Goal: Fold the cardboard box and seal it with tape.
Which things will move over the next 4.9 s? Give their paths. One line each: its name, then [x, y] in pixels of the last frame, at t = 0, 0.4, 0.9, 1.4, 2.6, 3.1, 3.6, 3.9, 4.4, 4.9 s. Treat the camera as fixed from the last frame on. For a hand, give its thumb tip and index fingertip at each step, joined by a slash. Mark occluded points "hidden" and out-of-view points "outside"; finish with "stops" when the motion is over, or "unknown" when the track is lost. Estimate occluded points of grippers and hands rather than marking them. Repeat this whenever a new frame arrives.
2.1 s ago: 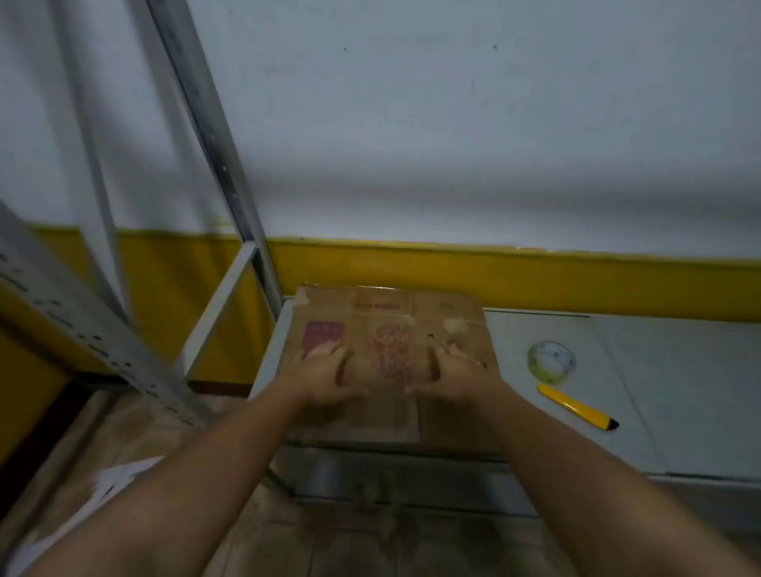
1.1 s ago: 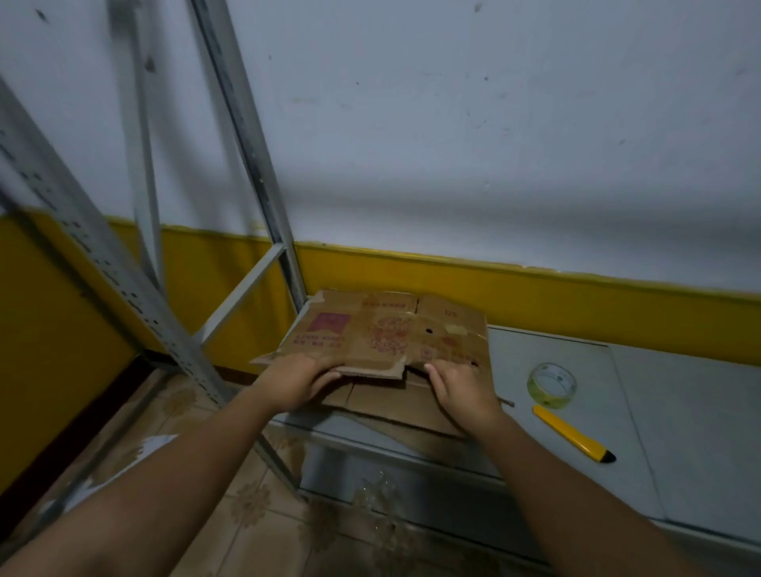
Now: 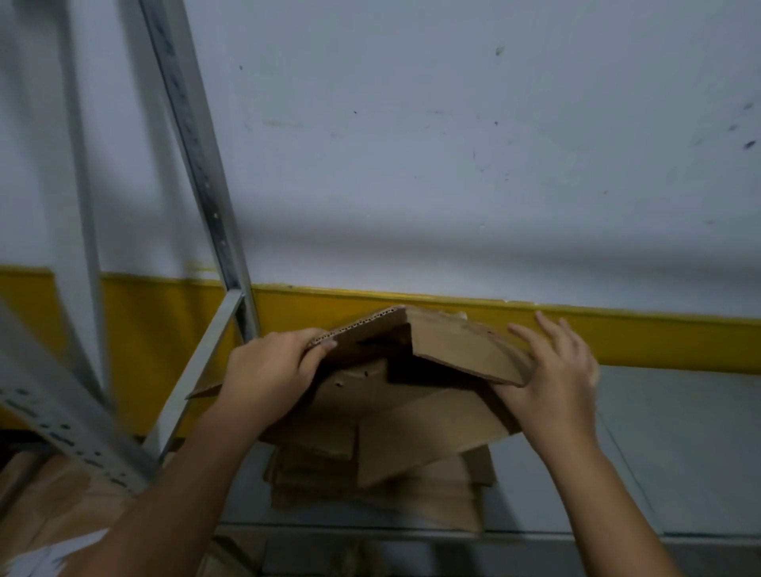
brown cardboard box with purple print: [380, 387] [394, 387] [407, 381] [412, 395] [375, 394] [374, 375] [385, 369] [382, 378] [383, 363] [378, 360]
left hand: [329, 338]/[328, 334] [307, 359]/[313, 360] [284, 379]/[291, 424] [324, 419]/[326, 392] [328, 537]/[267, 461] [312, 449]/[305, 435] [301, 359]/[255, 330] [307, 370]/[246, 288] [313, 351]/[302, 335] [305, 341]/[297, 335]
right hand: [484, 375]/[510, 331] [519, 361]/[548, 333] [519, 326]/[504, 306] [514, 354]/[492, 349] [372, 342]/[382, 313] [400, 299]/[400, 266] [469, 322]/[468, 293] [468, 369]/[463, 351] [497, 348]/[475, 345] [495, 425]/[478, 363]

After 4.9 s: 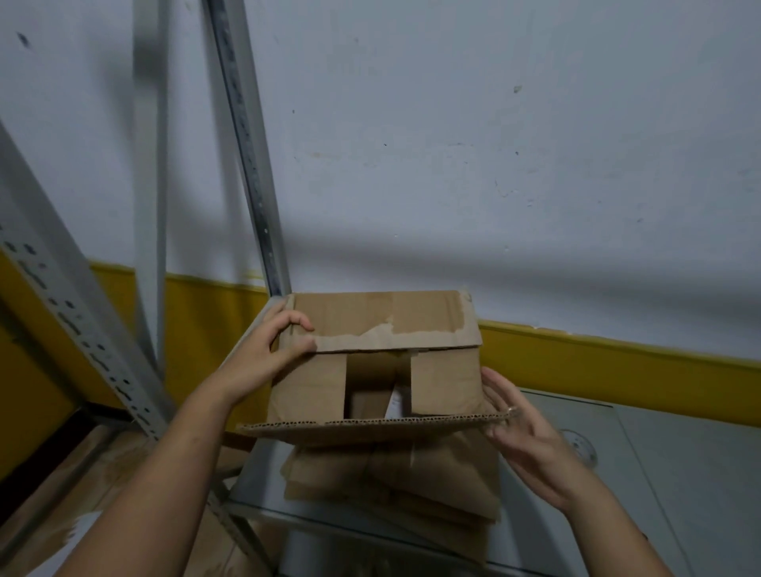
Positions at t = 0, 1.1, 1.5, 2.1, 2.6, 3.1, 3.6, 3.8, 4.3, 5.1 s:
brown cardboard box with purple print: [380, 363] [388, 361] [371, 361] [354, 375] [369, 362] [392, 301] [386, 349] [384, 356] [392, 359] [422, 396]
left hand: [317, 339]/[313, 334] [382, 330]/[393, 304] [354, 333]/[360, 309] [284, 361]/[296, 331] [297, 357]/[275, 315] [317, 383]/[271, 341] [314, 431]/[301, 402] [313, 424]/[305, 402] [313, 387]/[329, 396] [330, 404]/[343, 407]
right hand: [485, 437]/[479, 378] [472, 375]/[478, 365] [461, 371]/[457, 363] [456, 382]/[446, 366] [471, 385]/[471, 342] [468, 415]/[481, 389] [466, 409]/[445, 409] [462, 422]/[446, 421] [456, 418]/[443, 424] [495, 461]/[487, 462]

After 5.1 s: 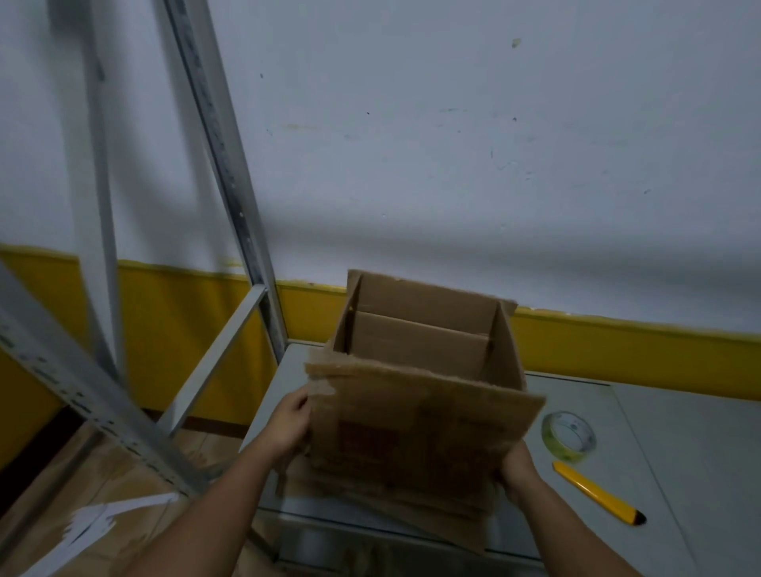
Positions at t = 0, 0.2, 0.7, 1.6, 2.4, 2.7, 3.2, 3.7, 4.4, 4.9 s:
brown cardboard box with purple print: [416, 387] [418, 386] [412, 395] [420, 392] [405, 400] [399, 410] [406, 408] [423, 404] [424, 405] [415, 414]
roll of clear tape: [568, 435] [568, 435] [568, 435] [568, 435] [568, 435] [568, 435] [568, 435] [568, 438] [566, 328] [473, 310]
left hand: [319, 400]/[333, 402] [316, 379]/[339, 398] [308, 355]/[317, 349] [357, 344]/[351, 363] [340, 353]/[314, 324] [344, 362]/[360, 318] [391, 371]/[383, 337] [407, 362]/[404, 328] [427, 358]/[428, 313] [461, 350]/[461, 320]
right hand: [493, 450]/[485, 453] [508, 418]/[488, 422] [491, 392]/[481, 384] [493, 403]/[489, 395] [452, 328]/[455, 310] [437, 384]/[445, 357] [449, 379]/[450, 356] [540, 465]/[570, 449] [563, 353]/[555, 341] [463, 346]/[459, 327]

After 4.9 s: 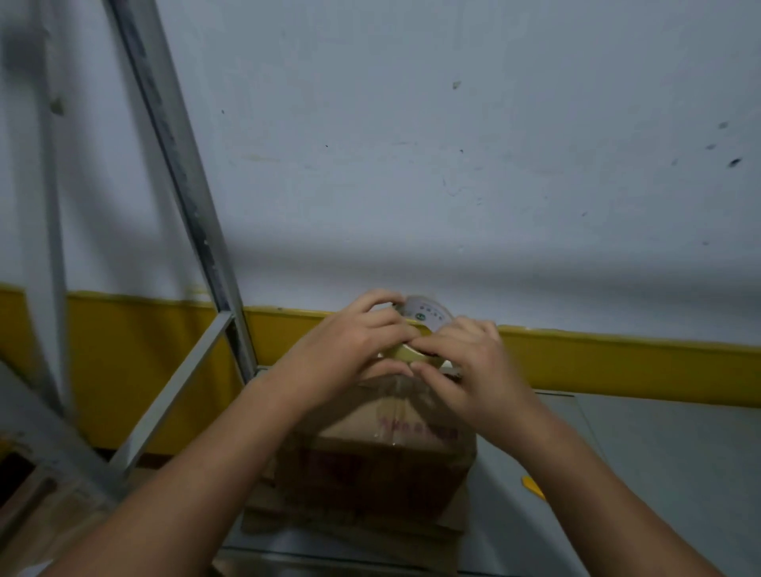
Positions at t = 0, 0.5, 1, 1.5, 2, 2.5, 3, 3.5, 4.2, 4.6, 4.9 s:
roll of clear tape: [419, 328] [409, 352] [396, 363] [353, 370] [345, 387] [337, 369] [326, 373] [325, 372] [334, 374] [331, 378] [330, 380]
left hand: [413, 368]/[414, 339] [387, 381]/[388, 360] [372, 383]/[369, 369] [365, 358]/[349, 371] [376, 351]/[337, 377] [383, 344]/[350, 345] [363, 375]/[349, 369] [363, 378]/[338, 373] [369, 377]/[352, 366] [364, 387]/[351, 372] [362, 389]/[349, 376]
right hand: [414, 363]/[410, 345] [431, 391]/[404, 311] [430, 334]/[420, 331] [462, 329]/[455, 338] [483, 322]/[479, 328] [512, 345]/[504, 358] [494, 364]/[486, 376] [475, 393]/[470, 401] [469, 408]/[465, 416] [450, 409]/[443, 427] [460, 404]/[453, 407]

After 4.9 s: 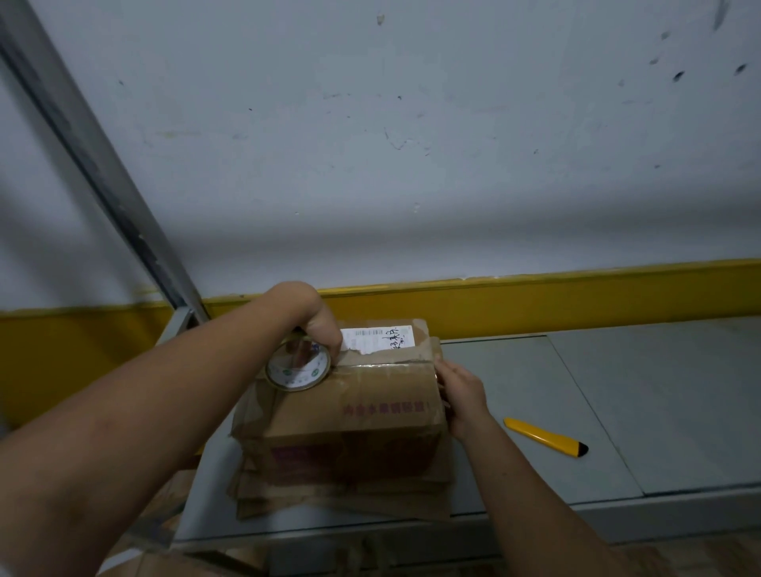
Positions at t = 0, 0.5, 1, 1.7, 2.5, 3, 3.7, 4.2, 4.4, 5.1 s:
brown cardboard box with purple print: [342, 402] [343, 402] [340, 404] [331, 408] [310, 412] [308, 408] [302, 404] [293, 408] [294, 405] [331, 382]
roll of clear tape: [297, 360] [298, 360] [295, 360] [297, 360] [248, 359] [202, 366] [196, 384] [227, 405] [225, 407] [270, 449]
left hand: [333, 364]/[320, 353] [335, 366]/[323, 350] [328, 365]/[315, 355] [338, 362]/[322, 354] [289, 334]/[250, 352] [226, 329]/[196, 351] [239, 359]/[202, 366] [252, 371]/[218, 392] [248, 371]/[214, 394] [277, 411]/[281, 428]
right hand: [433, 362]/[428, 366] [445, 364]/[428, 377] [438, 376]/[435, 370] [345, 385]/[377, 334] [350, 397]/[386, 336] [354, 393]/[386, 333] [355, 394]/[367, 342] [349, 402]/[363, 342] [360, 459]/[349, 367] [425, 372]/[389, 333]

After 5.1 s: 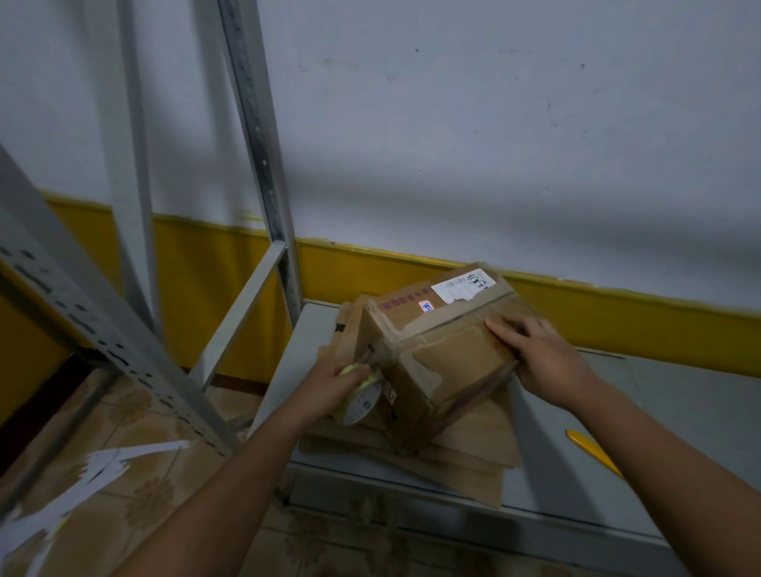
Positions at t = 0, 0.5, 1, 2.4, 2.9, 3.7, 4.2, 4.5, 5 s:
brown cardboard box with purple print: [440, 351] [459, 350] [471, 348] stops
roll of clear tape: [358, 396] [369, 395] [377, 398] [378, 398] [354, 396] [353, 403] stops
yellow utility knife: [592, 451] [592, 451] [608, 457] [501, 375] [461, 410] [412, 367] [411, 371] [426, 382] [470, 458]
left hand: [370, 363]/[371, 379] [396, 358]/[397, 301] [401, 355]/[399, 305] [406, 361]/[407, 308] [396, 367]/[405, 308] [380, 364]/[397, 309] [380, 366]/[398, 309] [382, 368]/[402, 310] [386, 375]/[407, 306]
right hand: [517, 365]/[489, 316] [540, 366]/[530, 322] [600, 481]/[600, 461] [496, 384]/[497, 415] [458, 416]/[458, 420] [417, 370]/[424, 380] [426, 372]/[432, 385] [433, 385]/[441, 400] [476, 471]/[482, 478]

